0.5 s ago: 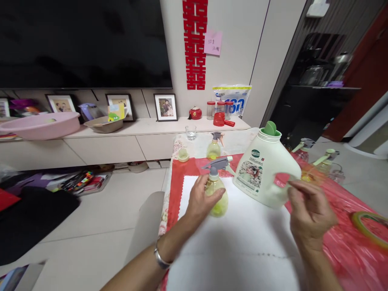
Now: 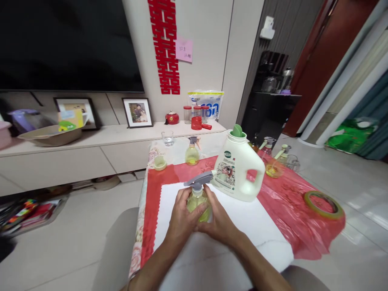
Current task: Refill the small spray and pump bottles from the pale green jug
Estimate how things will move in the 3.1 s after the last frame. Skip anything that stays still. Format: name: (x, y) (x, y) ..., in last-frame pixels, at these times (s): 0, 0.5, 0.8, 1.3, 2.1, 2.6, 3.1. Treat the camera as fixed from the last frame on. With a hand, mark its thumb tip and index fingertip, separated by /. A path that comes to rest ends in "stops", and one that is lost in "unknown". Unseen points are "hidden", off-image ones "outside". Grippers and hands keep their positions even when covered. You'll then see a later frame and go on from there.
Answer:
yellow ribbed spray bottle: (199, 207) (204, 218) (204, 219) (204, 219) (206, 218) (213, 212) (221, 206)
grey spray head with dip tube: (199, 181) (202, 188) (200, 191) (200, 190) (182, 171) (144, 160) (179, 183)
left hand: (204, 201)/(199, 190) (199, 201)/(202, 187) (198, 204)/(201, 188) (203, 205)/(200, 191) (190, 183)/(187, 174) (152, 160)/(152, 162) (188, 192)/(182, 189)
right hand: (193, 225)/(203, 185) (201, 236)/(198, 188) (200, 240)/(197, 192) (200, 240)/(196, 193) (203, 241)/(199, 193) (215, 228)/(212, 188) (223, 210)/(221, 182)

